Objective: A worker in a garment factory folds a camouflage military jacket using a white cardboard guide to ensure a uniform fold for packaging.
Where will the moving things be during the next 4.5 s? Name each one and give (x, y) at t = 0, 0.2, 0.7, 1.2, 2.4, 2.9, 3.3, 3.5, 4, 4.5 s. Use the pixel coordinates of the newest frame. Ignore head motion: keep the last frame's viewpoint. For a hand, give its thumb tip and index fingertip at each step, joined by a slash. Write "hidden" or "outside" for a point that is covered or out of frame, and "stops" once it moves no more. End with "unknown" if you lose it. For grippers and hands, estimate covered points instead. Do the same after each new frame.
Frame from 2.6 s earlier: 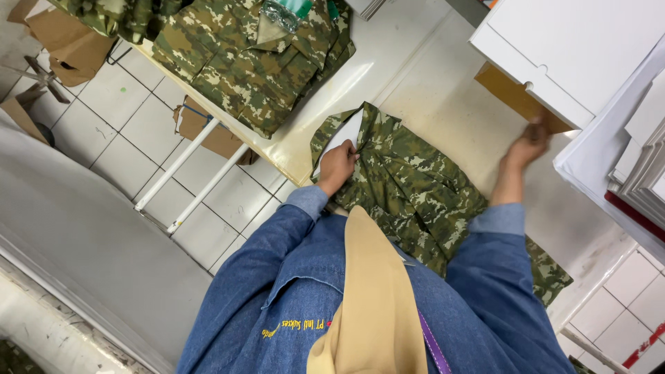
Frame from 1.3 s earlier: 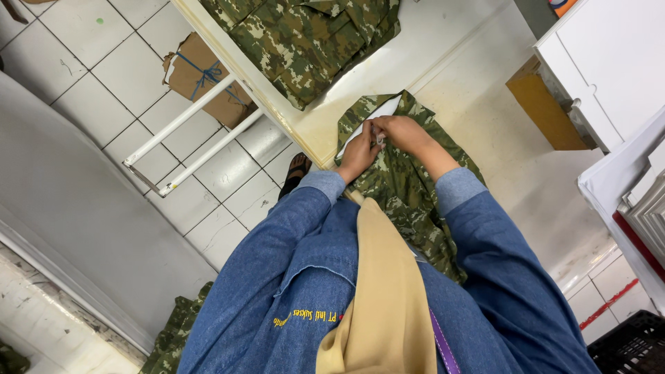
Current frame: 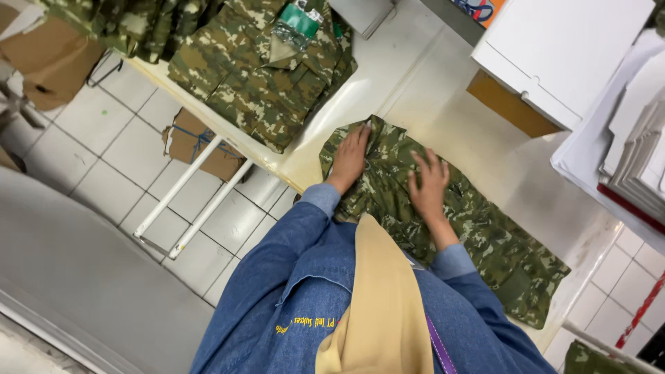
camouflage jacket: (436, 213) (442, 213) (459, 226) (457, 230) (445, 206) (449, 192) (411, 149) (412, 146) (419, 149) (425, 161)
left hand: (361, 152)/(371, 135) (368, 136)/(374, 120) (373, 117)/(371, 117) (393, 162)/(405, 146) (414, 222)/(427, 207) (385, 226)/(392, 225) (357, 184)/(356, 178) (364, 187)/(361, 175) (364, 181)/(361, 170) (424, 114)/(424, 85)
right hand: (413, 179)/(413, 161) (487, 216)/(487, 209) (487, 231)/(497, 224) (516, 263)/(528, 262) (524, 274)/(550, 293) (509, 229)/(501, 216) (427, 132)/(428, 118) (454, 187)/(464, 172) (430, 201)/(428, 218) (468, 140)/(484, 133)

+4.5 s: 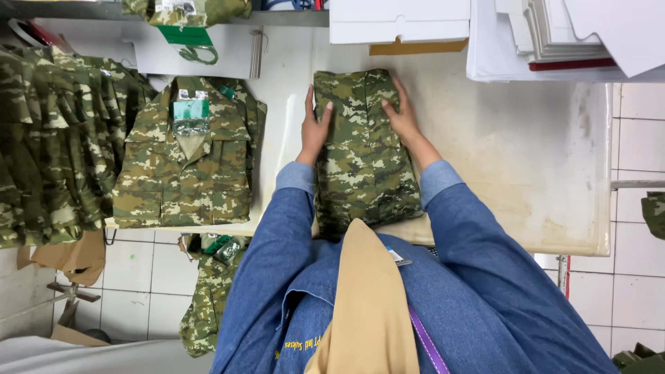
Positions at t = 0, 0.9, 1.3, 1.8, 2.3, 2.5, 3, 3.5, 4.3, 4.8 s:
camouflage jacket: (362, 148) (362, 161) (382, 162) (389, 192) (389, 179) (381, 172) (392, 169) (395, 178) (391, 182) (390, 175)
left hand: (329, 112)/(312, 89) (335, 149)/(329, 130) (348, 144)/(340, 145) (358, 179)/(352, 154) (357, 168)/(349, 149) (357, 169)/(354, 150) (364, 154)/(358, 131) (371, 138)/(354, 136) (361, 136)/(358, 137) (362, 136)/(355, 136)
right hand: (384, 105)/(395, 88) (370, 130)/(375, 120) (356, 107)/(375, 113) (337, 128)/(351, 124) (347, 137)/(341, 117) (391, 51)/(398, 42) (404, 12)/(401, 14) (374, 124)/(371, 118) (356, 127)/(353, 124) (369, 101)/(361, 90)

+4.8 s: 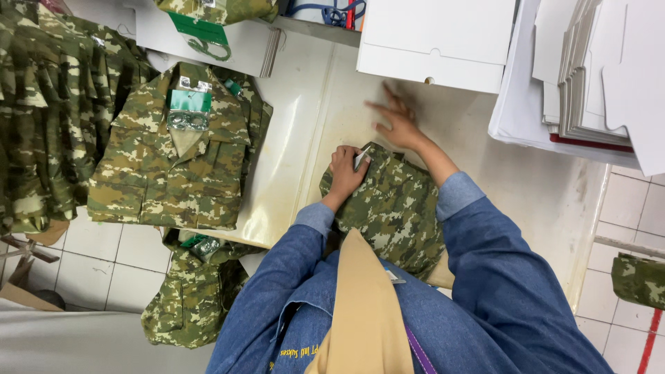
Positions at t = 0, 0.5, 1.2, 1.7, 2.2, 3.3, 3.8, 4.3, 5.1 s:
camouflage jacket: (390, 208) (391, 204) (399, 201) (397, 206) (393, 204) (417, 199) (399, 207) stops
left hand: (369, 163)/(361, 161) (364, 173)/(363, 158) (334, 204)/(335, 205) (339, 216)/(333, 214) (335, 221)/(333, 218) (356, 214)/(348, 187) (371, 237)/(369, 214) stops
right hand: (383, 129)/(378, 115) (448, 57)/(440, 29) (362, 212)/(361, 201) (346, 213)/(345, 203) (326, 212)/(324, 210) (446, 233)/(459, 213) (434, 203)/(433, 201) (447, 177)/(431, 163) (457, 191)/(458, 191)

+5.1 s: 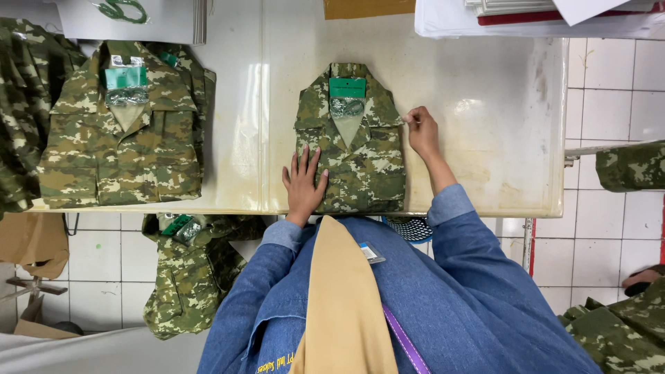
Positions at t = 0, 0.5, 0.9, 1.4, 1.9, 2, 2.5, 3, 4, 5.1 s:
camouflage jacket: (350, 140) (350, 142) (328, 147) (113, 130) (125, 124) (126, 123) (114, 130) (114, 136) stops
camouflage jacket: (192, 275) (192, 275) (192, 275) (192, 275) (192, 275) (192, 275) (192, 275) (183, 275) (359, 150) (254, 184)
left hand: (326, 176)/(320, 155) (326, 178)/(318, 156) (305, 194)/(288, 188) (59, 234)/(32, 228) (105, 185)/(131, 177) (109, 181)/(136, 174) (171, 219)/(166, 219) (206, 233)/(208, 227) (328, 214)/(319, 178) (211, 225)/(203, 211)
right hand: (410, 118)/(411, 119) (547, 203)/(567, 186) (378, 137)/(382, 134) (181, 102)/(196, 95) (183, 98)/(185, 89) (178, 99)/(180, 88) (167, 128)/(190, 94) (216, 233)/(183, 219) unknown

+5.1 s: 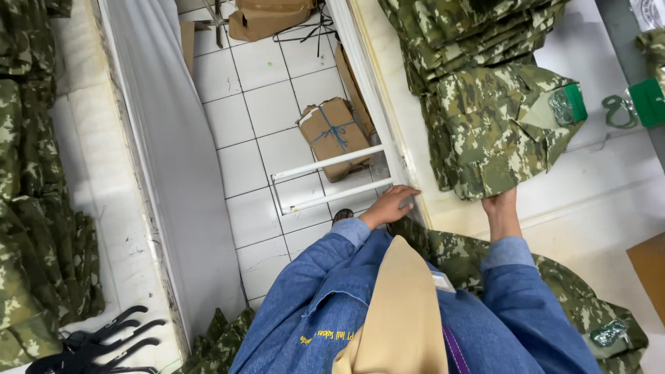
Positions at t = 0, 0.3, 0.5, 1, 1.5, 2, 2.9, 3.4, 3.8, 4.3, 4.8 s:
camouflage jacket: (501, 127) (501, 122) (501, 129) (511, 114) stops
camouflage jacket: (540, 286) (540, 286) (540, 286) outside outside outside outside (577, 367) outside outside outside
left hand: (413, 210)/(422, 197) (407, 203)/(417, 191) (417, 205)/(423, 187) (467, 276)/(485, 275) (476, 229)/(490, 224) (523, 359)/(553, 327) (549, 286)/(570, 275) (546, 270)/(546, 257) (577, 295)/(566, 293) unknown
right hand: (518, 162)/(501, 158) (508, 153)/(491, 144) (509, 165)/(492, 159) (558, 319)/(561, 312) outside (533, 341)/(534, 353) (585, 363)/(580, 353) outside outside unknown

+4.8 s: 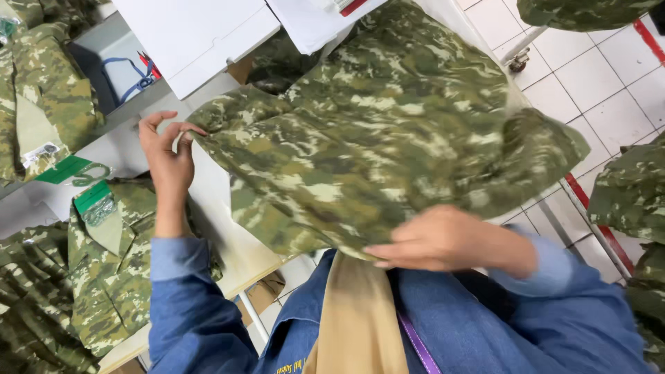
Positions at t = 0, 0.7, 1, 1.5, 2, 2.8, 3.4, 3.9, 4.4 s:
camouflage jacket: (379, 140) (334, 144) (349, 134) (343, 134) (327, 139) (327, 139) (327, 139) (327, 139) (367, 125)
white cardboard folding guide: outside outside outside outside outside outside (333, 77) (287, 152) (305, 165)
left hand: (190, 138)/(200, 141) (297, 238)/(283, 221) (308, 222)/(293, 210) (279, 219)/(263, 203) (300, 230)/(288, 214) (288, 212)/(289, 203) (325, 170)/(318, 157) (256, 215)/(255, 210) (250, 230)/(230, 228)
right hand: (404, 269)/(377, 258) (465, 122)/(477, 118) (460, 97)/(473, 81) (417, 25)/(402, 35) outside outside (330, 36)/outside unknown

